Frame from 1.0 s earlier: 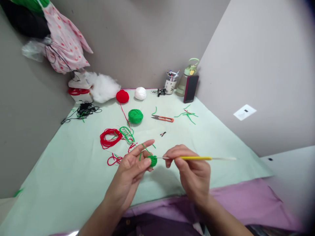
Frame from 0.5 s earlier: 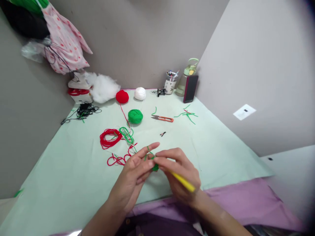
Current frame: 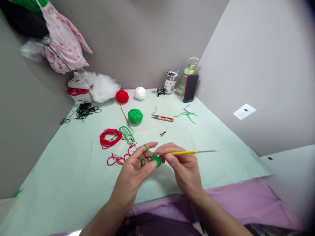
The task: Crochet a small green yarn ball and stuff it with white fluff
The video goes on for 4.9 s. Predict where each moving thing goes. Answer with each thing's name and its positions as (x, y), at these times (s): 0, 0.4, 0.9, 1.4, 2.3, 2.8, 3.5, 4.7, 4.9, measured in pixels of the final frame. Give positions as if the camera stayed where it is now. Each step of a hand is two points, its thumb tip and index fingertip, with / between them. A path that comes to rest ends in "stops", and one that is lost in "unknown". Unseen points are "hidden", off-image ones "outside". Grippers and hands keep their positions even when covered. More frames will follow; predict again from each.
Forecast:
yellow-handled crochet hook: (182, 153) (180, 144) (182, 144) (181, 144) (192, 160) (174, 185) (181, 143) (170, 196) (192, 166)
small green crochet piece: (156, 161) (152, 167) (160, 161) (156, 163) (152, 161) (153, 159) (157, 161) (156, 162) (151, 162)
left hand: (159, 159)/(157, 143) (154, 164)/(158, 146) (156, 160)/(159, 147) (156, 162)/(156, 148) (154, 156)/(154, 143) (156, 156)/(155, 143) (156, 161)/(157, 149) (156, 161)/(154, 144) (152, 158)/(151, 141)
right hand: (165, 155)/(159, 155) (172, 146)/(167, 152) (171, 147)/(166, 151) (171, 147)/(164, 153) (171, 159)/(162, 157) (161, 166)/(154, 160) (172, 146)/(165, 152) (159, 169)/(149, 169) (171, 163)/(162, 161)

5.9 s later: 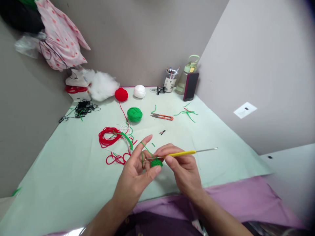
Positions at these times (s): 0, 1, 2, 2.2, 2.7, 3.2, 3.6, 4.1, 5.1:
yellow-handled crochet hook: (181, 154) (191, 143) (195, 150) (191, 139) (197, 169) (202, 155) (185, 179) (186, 148) (188, 183)
small green crochet piece: (157, 164) (179, 166) (166, 158) (160, 158) (156, 156) (154, 158) (157, 154) (161, 160) (152, 156)
left hand: (161, 164)/(151, 137) (94, 109)/(118, 134) (164, 157)/(156, 132) (160, 155)/(154, 132) (156, 157)/(152, 140) (155, 152)/(153, 135) (158, 152)/(152, 134) (161, 159)/(161, 143) (154, 156)/(155, 141)
right hand: (165, 156)/(158, 156) (182, 153)/(176, 156) (170, 151)/(168, 150) (178, 143)/(171, 148) (172, 162)/(162, 161) (178, 154)/(172, 153) (162, 163)/(157, 156) (167, 150)/(161, 150) (166, 166)/(158, 167)

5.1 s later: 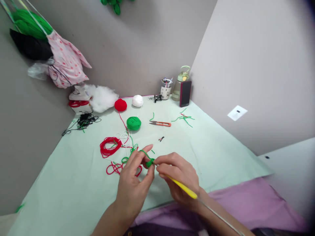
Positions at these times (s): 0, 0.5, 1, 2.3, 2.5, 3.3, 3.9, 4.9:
yellow-handled crochet hook: (183, 187) (171, 196) (186, 153) (181, 148) (185, 160) (183, 162) (178, 155) (184, 160)
small green crochet piece: (150, 163) (154, 163) (150, 169) (154, 168) (151, 166) (157, 168) (158, 168) (151, 168)
left hand: (152, 164)/(153, 149) (155, 162)/(151, 145) (155, 164)/(154, 144) (156, 167)/(153, 151) (154, 166)/(154, 154) (157, 163)/(153, 148) (158, 167)/(157, 150) (153, 167)/(155, 152)
right hand: (163, 171)/(155, 173) (161, 170)/(152, 171) (171, 158)/(165, 160) (171, 153)/(164, 159) (166, 163)/(159, 165) (164, 162)/(157, 163) (164, 158)/(160, 160) (167, 164)/(160, 168)

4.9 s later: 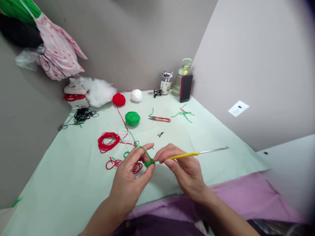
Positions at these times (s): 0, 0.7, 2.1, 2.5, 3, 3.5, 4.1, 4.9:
yellow-handled crochet hook: (184, 155) (177, 191) (193, 152) (194, 155) (184, 157) (184, 147) (185, 181) (186, 151)
small green crochet piece: (149, 163) (154, 159) (150, 163) (151, 164) (155, 168) (154, 166) (150, 163) (150, 163)
left hand: (151, 163)/(154, 148) (154, 159)/(151, 140) (149, 160)/(152, 154) (151, 161)/(153, 154) (157, 166)/(149, 138) (155, 164)/(149, 142) (151, 164)/(147, 143) (151, 158)/(147, 143)
right hand: (166, 159)/(159, 164) (161, 167)/(150, 166) (177, 152)/(170, 154) (174, 155)/(168, 157) (166, 160)/(159, 161) (171, 152)/(166, 156) (164, 169)/(156, 169) (171, 154)/(165, 156)

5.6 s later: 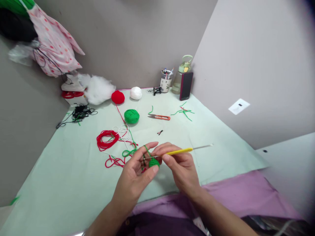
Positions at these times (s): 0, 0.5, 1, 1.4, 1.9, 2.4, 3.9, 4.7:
yellow-handled crochet hook: (178, 152) (179, 143) (184, 158) (166, 191) (182, 151) (184, 162) (181, 186) (177, 177)
small green crochet piece: (154, 164) (154, 162) (149, 161) (152, 159) (153, 165) (148, 162) (148, 163) (152, 164)
left hand: (157, 163)/(154, 144) (154, 161)/(152, 147) (150, 162)/(153, 150) (153, 158)/(149, 142) (153, 162)/(155, 146) (148, 156)/(153, 146) (152, 163)/(153, 149) (154, 158)/(150, 142)
right hand: (164, 155)/(158, 157) (169, 147)/(164, 152) (167, 159)/(158, 162) (157, 165)/(146, 167) (166, 154)/(160, 157) (164, 159)/(157, 156) (160, 171)/(150, 169) (159, 164)/(150, 161)

